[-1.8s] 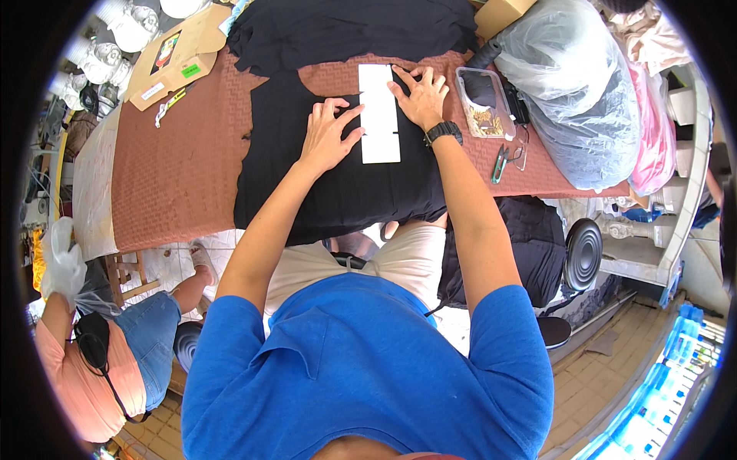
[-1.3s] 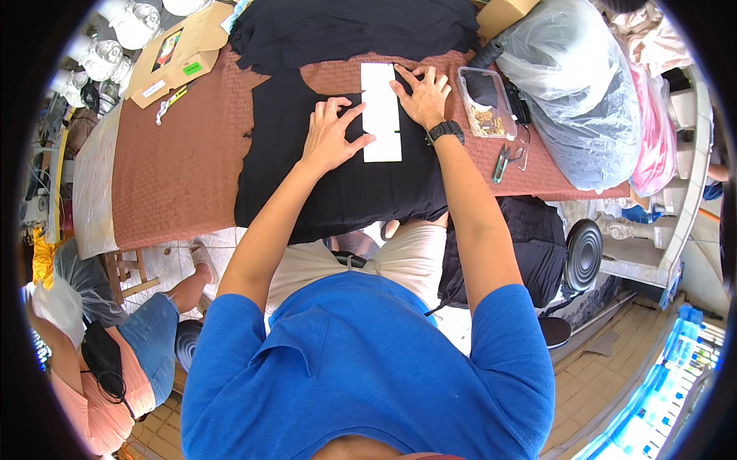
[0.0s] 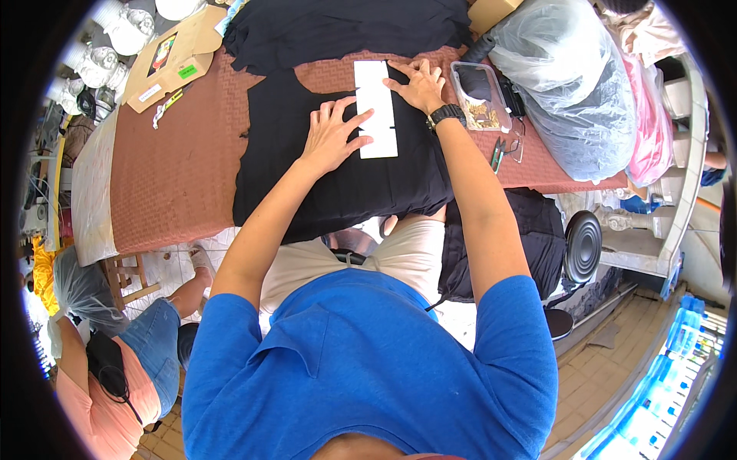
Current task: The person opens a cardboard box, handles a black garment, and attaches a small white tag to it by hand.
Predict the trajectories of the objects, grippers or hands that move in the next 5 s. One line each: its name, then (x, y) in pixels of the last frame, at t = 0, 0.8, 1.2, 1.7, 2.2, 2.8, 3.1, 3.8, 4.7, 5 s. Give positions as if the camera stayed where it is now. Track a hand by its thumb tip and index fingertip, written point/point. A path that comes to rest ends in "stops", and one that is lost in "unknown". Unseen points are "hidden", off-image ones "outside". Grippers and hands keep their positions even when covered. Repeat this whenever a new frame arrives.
small white and gold tag: hidden hidden hidden hidden hidden hidden hidden (422, 103) (405, 113) (407, 117)
right hand: (383, 83)/(392, 65) (384, 83)/(392, 65) (384, 83)/(393, 66) (384, 82)/(392, 65) (389, 80)/(397, 62) (474, 109)/(470, 105) (475, 109)/(473, 105) (428, 103)/(424, 98) (412, 118)/(409, 111) (414, 119)/(411, 113)

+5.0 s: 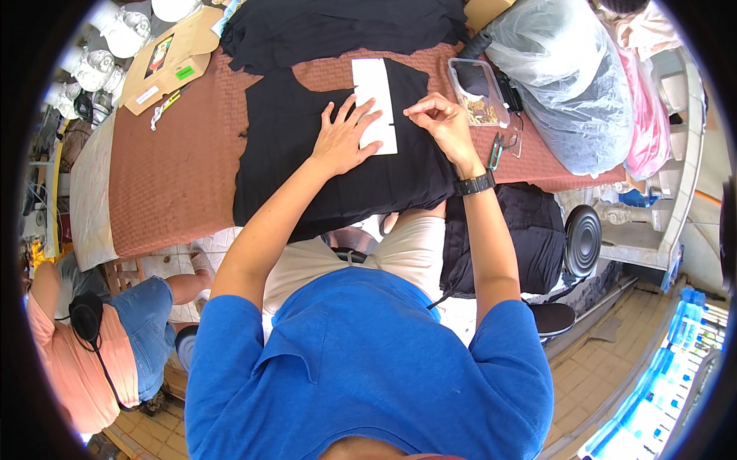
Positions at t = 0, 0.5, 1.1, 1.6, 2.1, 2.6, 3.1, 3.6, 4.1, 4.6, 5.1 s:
small white and gold tag: (405, 113) (390, 122) stops
right hand: (412, 116)/(409, 109) (398, 120)/(394, 106) (396, 118)/(402, 95) (396, 122)/(404, 101) (395, 121)/(404, 99) (397, 121)/(405, 100) (396, 122)/(404, 100) (398, 119)/(404, 101) (398, 118)/(404, 102) (503, 122)/(507, 127) (475, 108)/(478, 108)

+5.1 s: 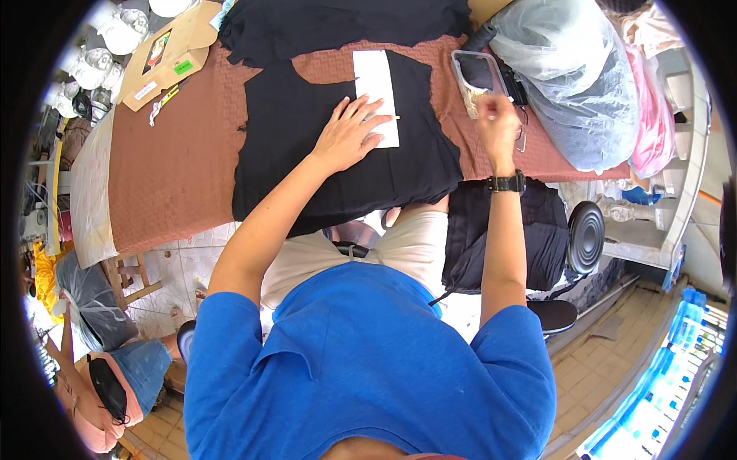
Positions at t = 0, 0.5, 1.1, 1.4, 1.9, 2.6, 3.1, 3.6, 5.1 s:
white rectangular paper template: (377, 98) (377, 98) (377, 98) (377, 98) (377, 98) (377, 98) (377, 98) (377, 98) (438, 15)
right hand: (481, 101)/(484, 102) (397, 107)/(398, 103) (400, 111)/(396, 101) (401, 111)/(392, 95) (401, 109)/(388, 95) (402, 104)/(392, 87) (412, 116)/(404, 98) (410, 125)/(401, 106) (395, 142)/(391, 119)

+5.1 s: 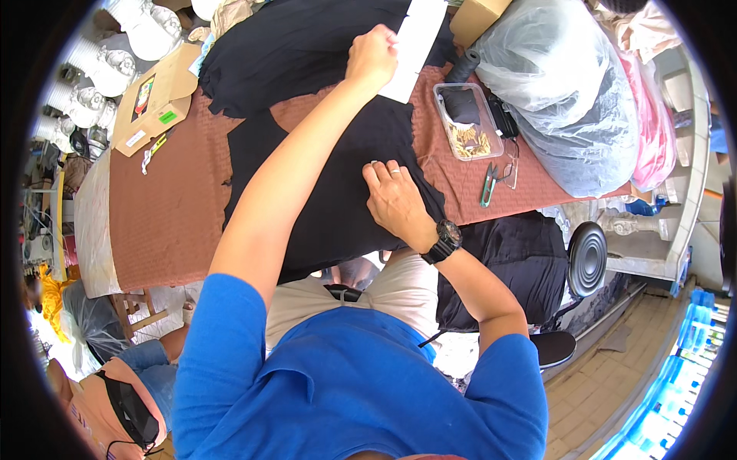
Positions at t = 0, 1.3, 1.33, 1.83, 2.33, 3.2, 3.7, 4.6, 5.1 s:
left hand: (395, 49)/(392, 41) (355, 165)/(368, 164) (353, 165)/(366, 163) (376, 189)/(379, 169) (376, 189)/(379, 170) (400, 207)/(410, 207) (327, 194)/(331, 206) (314, 176)/(314, 187) (327, 135)/(320, 129)
right hand: (377, 191)/(370, 169) (391, 202)/(391, 173) (398, 198)/(397, 170) (386, 210)/(387, 186) (475, 129)/(477, 118) (408, 180)/(404, 172) (511, 179)/(503, 171) (615, 201)/(613, 195) (481, 159)/(481, 156)

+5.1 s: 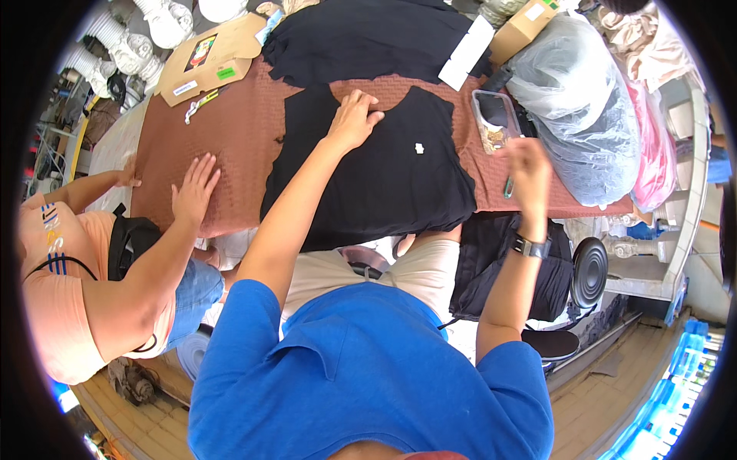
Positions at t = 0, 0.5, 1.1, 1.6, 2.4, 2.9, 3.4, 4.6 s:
small white and gold tag: (419, 148) (415, 142) (396, 91) (375, 141) (398, 133) (402, 135) (391, 141) (392, 147)
left hand: (381, 116)/(375, 110) (385, 118)/(374, 113) (366, 76)/(373, 71) (357, 131)/(370, 126) (374, 128)/(395, 116) (384, 134)/(393, 100) (391, 140)/(383, 104) (395, 149)/(386, 110)
right hand: (515, 151)/(515, 149) (458, 146)/(461, 146) (459, 105)/(462, 108) (647, 311)/(652, 305) (424, 121)/(421, 118) (408, 155)/(397, 141) stops

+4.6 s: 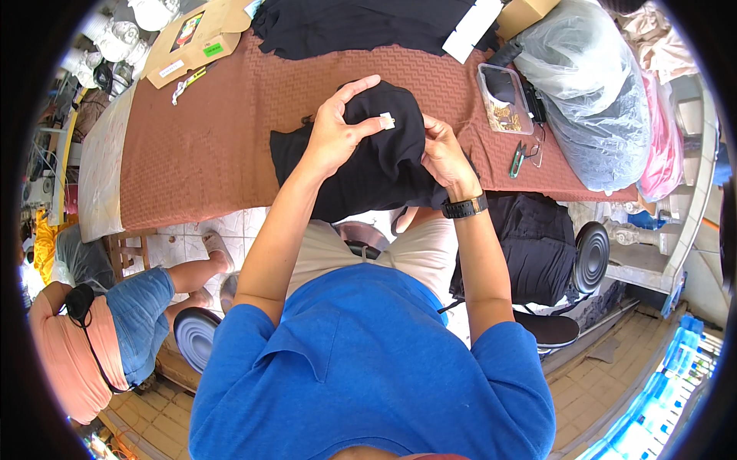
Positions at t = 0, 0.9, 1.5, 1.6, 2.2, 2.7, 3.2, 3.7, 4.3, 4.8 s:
small white and gold tag: (387, 121) (388, 125) (376, 124) (375, 123) (365, 120) (361, 120) (376, 123) (381, 123) stops
left hand: (391, 123)/(380, 81) (393, 126)/(381, 84) (378, 124)/(370, 83) (376, 124)/(368, 84) (366, 121)/(358, 82) (365, 119)/(354, 82) (378, 123)/(367, 79) (381, 125)/(372, 80) stops
right hand: (405, 134)/(397, 113) (399, 124)/(396, 115) (640, 190)/(643, 176) (661, 226)/(657, 211) (691, 338)/(686, 347) (692, 317)/(696, 324) (406, 133)/(401, 122) (406, 131)/(400, 119) stops

